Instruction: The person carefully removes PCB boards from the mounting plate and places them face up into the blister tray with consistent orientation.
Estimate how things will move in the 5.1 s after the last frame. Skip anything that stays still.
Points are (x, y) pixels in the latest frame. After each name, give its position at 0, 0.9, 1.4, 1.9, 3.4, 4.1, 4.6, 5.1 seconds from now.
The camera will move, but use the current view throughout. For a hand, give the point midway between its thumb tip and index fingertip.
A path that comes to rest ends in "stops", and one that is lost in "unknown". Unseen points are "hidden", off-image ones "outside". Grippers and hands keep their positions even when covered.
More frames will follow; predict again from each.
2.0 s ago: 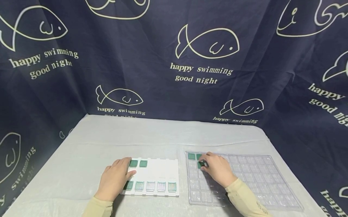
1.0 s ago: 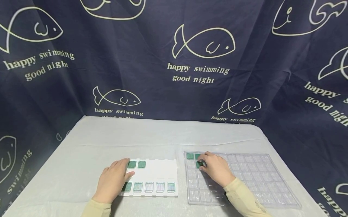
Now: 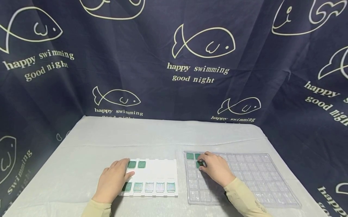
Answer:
right hand: (202, 167) (201, 164) (197, 160) (181, 155) (145, 165) stops

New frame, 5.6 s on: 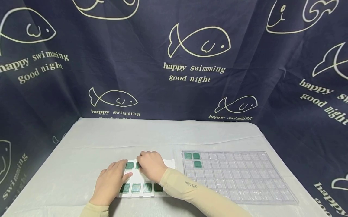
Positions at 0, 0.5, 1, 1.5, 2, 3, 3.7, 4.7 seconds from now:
small green square PCB: (140, 165) (140, 165) (140, 164) (141, 164) (144, 163) (163, 157) (180, 157) (189, 163)
right hand: (143, 167) (143, 166) (144, 165) (144, 165) (147, 165) (164, 158) (182, 159) (192, 165)

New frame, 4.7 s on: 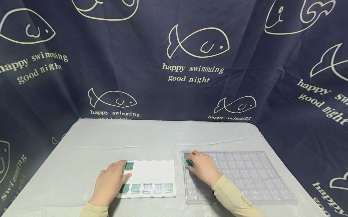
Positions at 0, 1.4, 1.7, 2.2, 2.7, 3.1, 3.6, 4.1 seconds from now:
right hand: (191, 165) (191, 166) (191, 166) (190, 166) (188, 163) (181, 159) (165, 155) (146, 158)

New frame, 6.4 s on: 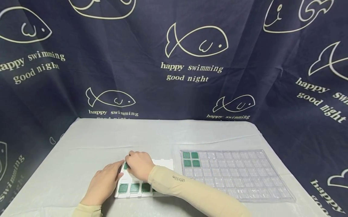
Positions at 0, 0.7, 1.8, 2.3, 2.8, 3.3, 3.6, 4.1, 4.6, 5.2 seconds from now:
small green square PCB: (128, 165) (128, 165) (133, 165) (145, 163) (158, 162) (174, 165) (183, 167) (189, 171) stops
right hand: (131, 167) (131, 166) (136, 167) (147, 164) (160, 163) (176, 167) (185, 169) (191, 173) stops

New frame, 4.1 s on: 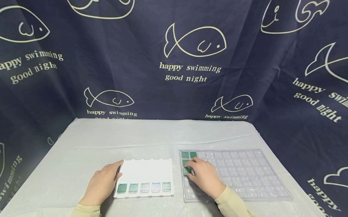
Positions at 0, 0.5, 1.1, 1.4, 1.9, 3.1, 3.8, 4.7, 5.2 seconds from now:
right hand: (190, 172) (190, 173) (190, 174) (190, 174) (188, 171) (167, 189) stops

